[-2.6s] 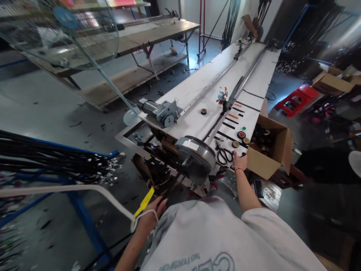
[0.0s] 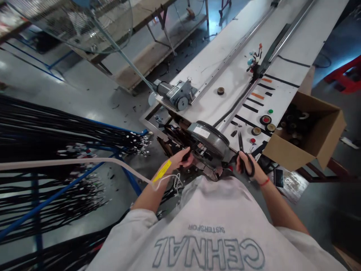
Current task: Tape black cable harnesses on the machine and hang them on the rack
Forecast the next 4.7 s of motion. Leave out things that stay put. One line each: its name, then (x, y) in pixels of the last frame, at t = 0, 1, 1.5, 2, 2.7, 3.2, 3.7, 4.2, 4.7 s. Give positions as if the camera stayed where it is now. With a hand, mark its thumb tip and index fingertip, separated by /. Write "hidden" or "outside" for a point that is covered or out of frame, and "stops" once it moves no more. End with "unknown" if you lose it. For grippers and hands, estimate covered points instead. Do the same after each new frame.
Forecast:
black cable harness: (189, 154) (198, 161) (199, 163) (200, 165) (192, 152) (196, 147) (198, 151) (198, 164) (191, 170)
black scissors: (244, 157) (239, 137) stops
left hand: (194, 147)/(195, 158) (201, 159)/(205, 159) unknown
right hand: (237, 153)/(238, 167) (270, 120)/(270, 118) (266, 119)/(268, 114) (266, 119)/(269, 115) (236, 136)/(233, 131) (203, 148)/(202, 149) (198, 150)/(193, 139) (255, 134)/(262, 128) (258, 136)/(267, 141)

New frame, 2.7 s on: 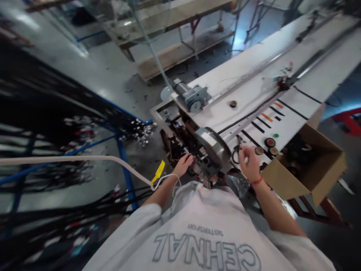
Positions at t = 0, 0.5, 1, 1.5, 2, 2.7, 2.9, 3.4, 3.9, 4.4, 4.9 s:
black cable harness: (193, 156) (198, 152) (198, 156) (194, 169) (187, 173) (197, 165) (197, 165) (183, 175) (191, 169) (196, 163) (181, 168)
left hand: (196, 155)/(195, 159) (195, 155)/(196, 158) (199, 160)/(201, 160) (192, 176)/(189, 179) (184, 179)/(182, 183) (195, 168)/(195, 171) (194, 170)/(192, 172) (170, 187)/(171, 190) (182, 177)/(184, 178) (195, 167)/(194, 169) (169, 179)/(167, 184)
right hand: (239, 152)/(238, 146) (205, 155)/(203, 156) (200, 155)/(198, 144) (259, 155)/(266, 151) (259, 157)/(267, 164) stops

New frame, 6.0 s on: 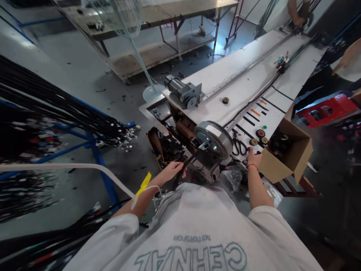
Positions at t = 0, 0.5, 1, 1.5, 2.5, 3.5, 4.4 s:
black cable harness: (189, 162) (189, 166) (189, 166) (187, 169) (191, 162) (199, 156) (200, 152)
left hand: (188, 165)/(186, 173) (187, 174)/(190, 176) (184, 178)/(183, 184) (180, 185)/(182, 186) (187, 165)/(186, 164) (197, 156)/(199, 163) (199, 155)/(197, 161)

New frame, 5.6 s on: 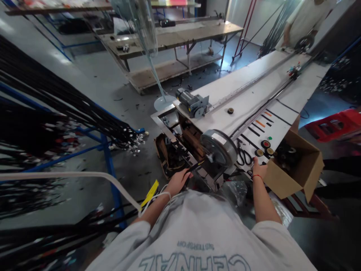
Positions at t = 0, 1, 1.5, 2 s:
black cable harness: (195, 167) (202, 164) (200, 159) (215, 158)
left hand: (190, 172)/(192, 174) (204, 157)/(207, 164) (207, 156)/(206, 161) (214, 160)/(209, 158)
right hand: (255, 157)/(263, 164) (253, 151)/(263, 149) unknown

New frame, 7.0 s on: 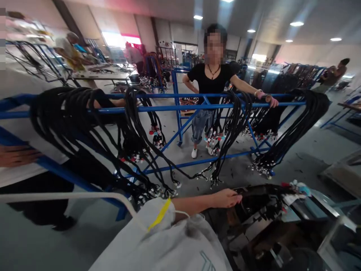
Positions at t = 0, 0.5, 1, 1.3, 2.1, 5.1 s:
black cable harness: (243, 197) (191, 129) (187, 121) (170, 113) (132, 100) hidden
left hand: (245, 197)/(235, 204) (181, 108)/(188, 117) (185, 137)/(188, 147) (172, 130)/(171, 126) (141, 119)/(152, 123) (325, 270)/(303, 266)

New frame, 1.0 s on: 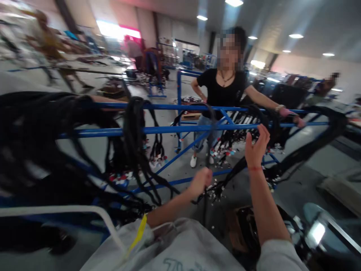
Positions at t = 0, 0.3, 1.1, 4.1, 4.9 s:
black cable harness: (209, 147) (189, 136) (138, 116) hidden hidden
left hand: (206, 169)/(207, 180) (191, 161)/(188, 152) (152, 152)/(165, 151) outside (289, 259)/(272, 246)
right hand: (247, 133)/(253, 125) (261, 138)/(264, 138) (88, 75)/(98, 78) unknown

